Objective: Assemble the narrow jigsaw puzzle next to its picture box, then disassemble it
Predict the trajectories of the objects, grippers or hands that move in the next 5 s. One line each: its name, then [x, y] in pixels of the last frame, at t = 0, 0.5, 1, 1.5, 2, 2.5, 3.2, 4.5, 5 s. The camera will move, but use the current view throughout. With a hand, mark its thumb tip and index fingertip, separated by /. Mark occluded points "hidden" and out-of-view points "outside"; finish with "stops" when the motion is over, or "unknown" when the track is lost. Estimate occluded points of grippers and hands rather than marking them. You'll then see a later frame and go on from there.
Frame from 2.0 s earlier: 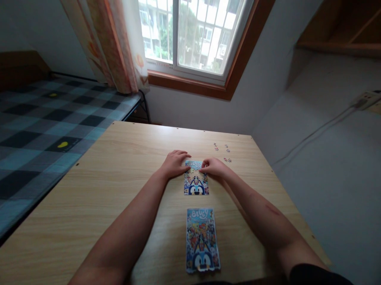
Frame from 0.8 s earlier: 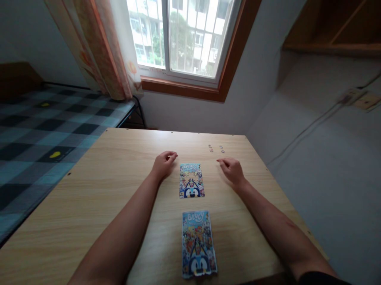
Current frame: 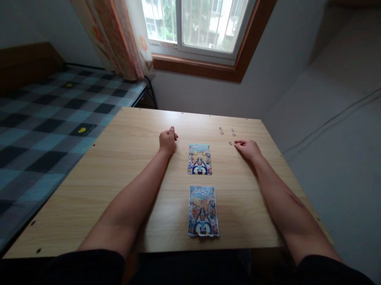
small jigsaw piece: [235, 144] [237, 145] [219, 145] [230, 155] [232, 156] [232, 156] hidden [232, 157] [202, 154]
small jigsaw piece: [230, 143] [230, 143] [230, 143] [230, 143] [230, 143] [229, 142] [199, 151] hidden hidden
left hand: [173, 127]/[176, 138] [179, 129]/[180, 138] [188, 142]/[188, 142] [186, 141]/[188, 142] [185, 140]/[185, 141] [189, 142]/[188, 144] [193, 150]/[192, 144] [192, 145]/[191, 142] [195, 150]/[193, 143]
right hand: [235, 145]/[235, 143] [237, 147]/[237, 144] [219, 144]/[219, 142] [232, 155]/[229, 156] [236, 140]/[235, 141] [230, 142]/[229, 144] [200, 153]/[198, 153] [233, 158]/[231, 156] [203, 155]/[202, 154]

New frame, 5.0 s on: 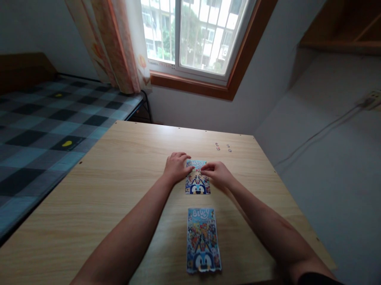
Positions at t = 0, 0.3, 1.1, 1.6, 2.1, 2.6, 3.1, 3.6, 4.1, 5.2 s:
small jigsaw piece: [217, 144] [217, 144] [217, 144] [217, 144] [218, 142] [209, 149] [206, 167] [207, 167] [205, 169] [195, 172]
left hand: [193, 167]/[191, 159] [193, 168]/[191, 160] [193, 164]/[191, 159] [172, 148]/[176, 154] [169, 147]/[176, 154] [186, 156]/[185, 159] [202, 171]/[203, 171] [202, 173]/[203, 172] [191, 173]/[193, 173] [190, 169]/[192, 164]
right hand: [202, 173]/[201, 171] [199, 173]/[198, 172] [225, 160]/[223, 160] [226, 151]/[224, 149] [218, 144]/[219, 145] [210, 149]/[209, 149] [206, 171]/[204, 166] [207, 170]/[205, 167] [208, 171]/[203, 171] [200, 178]/[195, 173]

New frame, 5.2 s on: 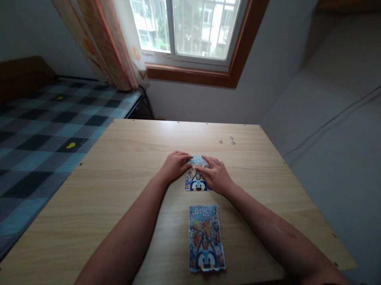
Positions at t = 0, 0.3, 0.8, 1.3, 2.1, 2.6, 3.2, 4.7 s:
small jigsaw piece: [220, 142] [220, 142] [220, 142] [220, 142] [220, 142] [220, 142] [220, 142] [195, 170]
left hand: [191, 165]/[193, 159] [191, 165]/[193, 159] [189, 166]/[193, 161] [189, 166]/[193, 161] [190, 165]/[194, 162] [190, 167]/[194, 161] [185, 156]/[185, 154] [188, 171]/[192, 159]
right hand: [201, 174]/[196, 168] [201, 174]/[195, 169] [201, 174]/[195, 168] [192, 172]/[191, 168] [199, 168]/[197, 168] [196, 169]/[196, 172] [236, 136]/[233, 136] [195, 172]/[194, 172]

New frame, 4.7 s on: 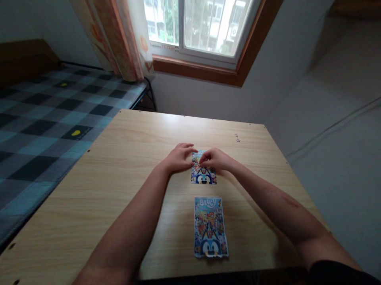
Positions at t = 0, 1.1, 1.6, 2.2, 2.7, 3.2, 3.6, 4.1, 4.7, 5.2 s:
small jigsaw piece: [236, 135] [236, 135] [236, 135] [236, 135] [236, 135] [236, 135] [237, 133] [235, 135] [210, 152] [211, 153]
left hand: [192, 164]/[197, 153] [193, 164]/[198, 154] [192, 164]/[198, 154] [192, 165]/[198, 154] [195, 160]/[198, 151] [199, 164]/[199, 148] [193, 147]/[194, 141] [190, 144]/[192, 140] [206, 157]/[208, 153] [206, 158]/[207, 157]
right hand: [200, 166]/[199, 165] [198, 167]/[198, 167] [201, 168]/[196, 164] [201, 169]/[197, 169] [235, 149]/[231, 141] [243, 139]/[243, 137] [237, 136]/[238, 136] [236, 136]/[236, 135] [211, 155]/[208, 154] [211, 156]/[209, 155]

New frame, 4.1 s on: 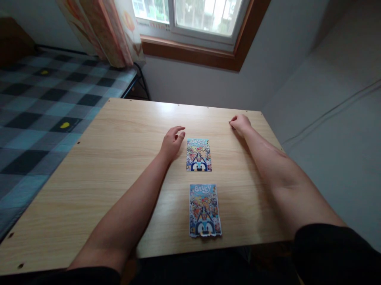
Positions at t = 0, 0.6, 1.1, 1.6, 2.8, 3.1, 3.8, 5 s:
small jigsaw piece: [230, 123] [204, 139] [205, 140] [206, 145] [199, 148] [200, 149] hidden hidden
small jigsaw piece: [233, 127] [233, 127] [233, 127] [233, 127] [233, 127] [233, 127] [233, 127] [201, 152]
left hand: [183, 133]/[185, 129] [200, 146]/[201, 141] [200, 147]/[201, 146] [196, 150]/[198, 150] [195, 154]/[197, 150] stops
right hand: [232, 124]/[231, 123] [205, 144]/[202, 143] [205, 145]/[203, 143] [205, 150]/[203, 149] [202, 153]/[199, 151] [202, 152]/[200, 153] [234, 127]/[233, 123] [202, 154]/[201, 154]

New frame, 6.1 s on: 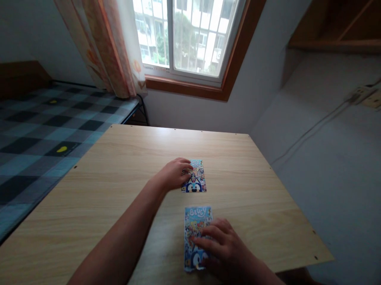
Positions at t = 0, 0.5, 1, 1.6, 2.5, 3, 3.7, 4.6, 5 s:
small Bluey jigsaw puzzle: [194, 176] [216, 168] [246, 158] [248, 159] [248, 159] [248, 159] [248, 159] [248, 159] [245, 158]
flat Bluey picture box: [200, 237] [248, 203] [262, 194] [267, 193] [267, 193] [267, 193] [253, 192] [199, 225] [199, 224]
left hand: [189, 175]/[194, 171] [215, 172]/[215, 164] [249, 162]/[244, 157] [202, 153]/[196, 142] [179, 163]/[176, 157] [179, 163]/[176, 157] [179, 163]/[176, 156] [179, 163]/[176, 155] [193, 187]/[198, 173]
right hand: [202, 259]/[195, 240] [255, 219]/[249, 210] [271, 208]/[265, 200] [263, 214]/[257, 204] [223, 216]/[215, 199] [227, 215]/[218, 200] [251, 193]/[247, 185] [207, 211]/[204, 194] [248, 163]/[248, 157]

